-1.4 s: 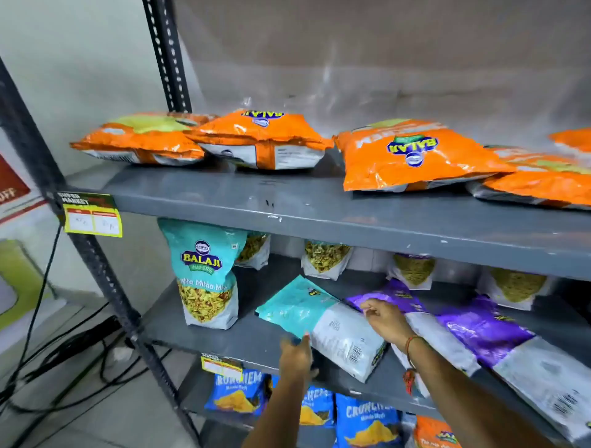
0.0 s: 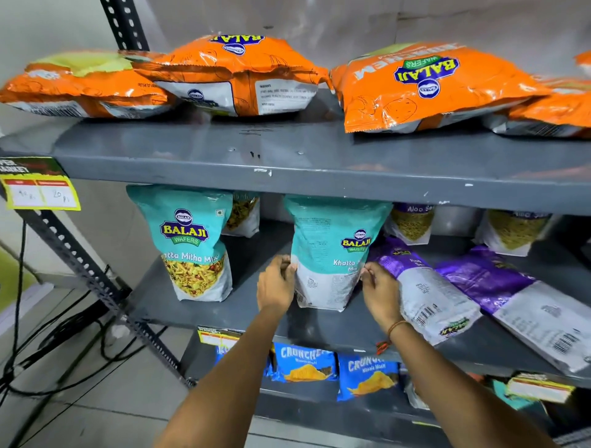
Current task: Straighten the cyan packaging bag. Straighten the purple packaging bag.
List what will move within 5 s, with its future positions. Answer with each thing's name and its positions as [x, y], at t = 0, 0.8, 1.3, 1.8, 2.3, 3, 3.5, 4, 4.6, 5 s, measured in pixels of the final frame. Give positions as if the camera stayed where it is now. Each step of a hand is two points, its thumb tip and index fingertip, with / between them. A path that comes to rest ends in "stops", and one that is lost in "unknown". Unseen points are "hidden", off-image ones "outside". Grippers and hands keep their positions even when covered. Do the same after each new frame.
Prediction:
purple Aloo Sev bag: [423, 291] [423, 291] [423, 291] [423, 291] [422, 293] [445, 266] [452, 270] [466, 275] [451, 273] [452, 272]
purple Aloo Sev bag: [525, 305] [525, 305] [525, 305] [525, 305] [525, 305] [525, 305] [525, 305] [525, 305] [525, 305] [509, 313]
left hand: [291, 264]/[291, 261] [326, 295]/[325, 292] [304, 263]/[311, 261] [332, 277]/[332, 281] [398, 301]/[396, 315] [411, 263]/[411, 279] [412, 281]/[410, 287] [475, 313]/[467, 313] [441, 283]/[411, 275] [523, 324]/[522, 333]
right hand: [366, 273]/[361, 275] [343, 308]/[353, 279] [360, 280]/[350, 273] [412, 273]/[406, 255] [460, 304]/[459, 312] [485, 269]/[479, 268] [489, 296]/[495, 286] [471, 327]/[478, 302] [493, 296]/[490, 282] [579, 301]/[570, 308]

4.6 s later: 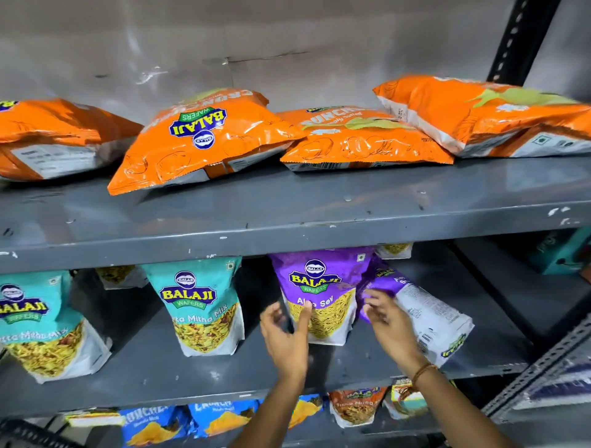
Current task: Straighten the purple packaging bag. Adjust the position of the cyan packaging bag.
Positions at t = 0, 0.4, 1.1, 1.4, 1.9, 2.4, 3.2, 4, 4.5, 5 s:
purple Aloo Sev bag: [420, 309] [401, 315] [408, 279] [405, 276] [426, 281] [430, 280] [423, 280] [452, 294] stops
left hand: [310, 308]/[287, 303] [392, 332]/[391, 341] [398, 274]/[401, 283] [398, 278]/[393, 282] [468, 323]/[461, 323] [445, 294]/[401, 263] [454, 315]/[421, 290] [327, 326]/[298, 300] [289, 339]/[252, 317] [206, 347]/[186, 311]
right hand: [365, 309]/[362, 295] [442, 296]/[438, 303] [469, 275]/[462, 272] [462, 283]/[458, 278] [447, 334]/[466, 300] [481, 294]/[473, 295] [458, 328]/[459, 296] [335, 339]/[341, 302] [315, 335]/[348, 297] [214, 360]/[230, 324]

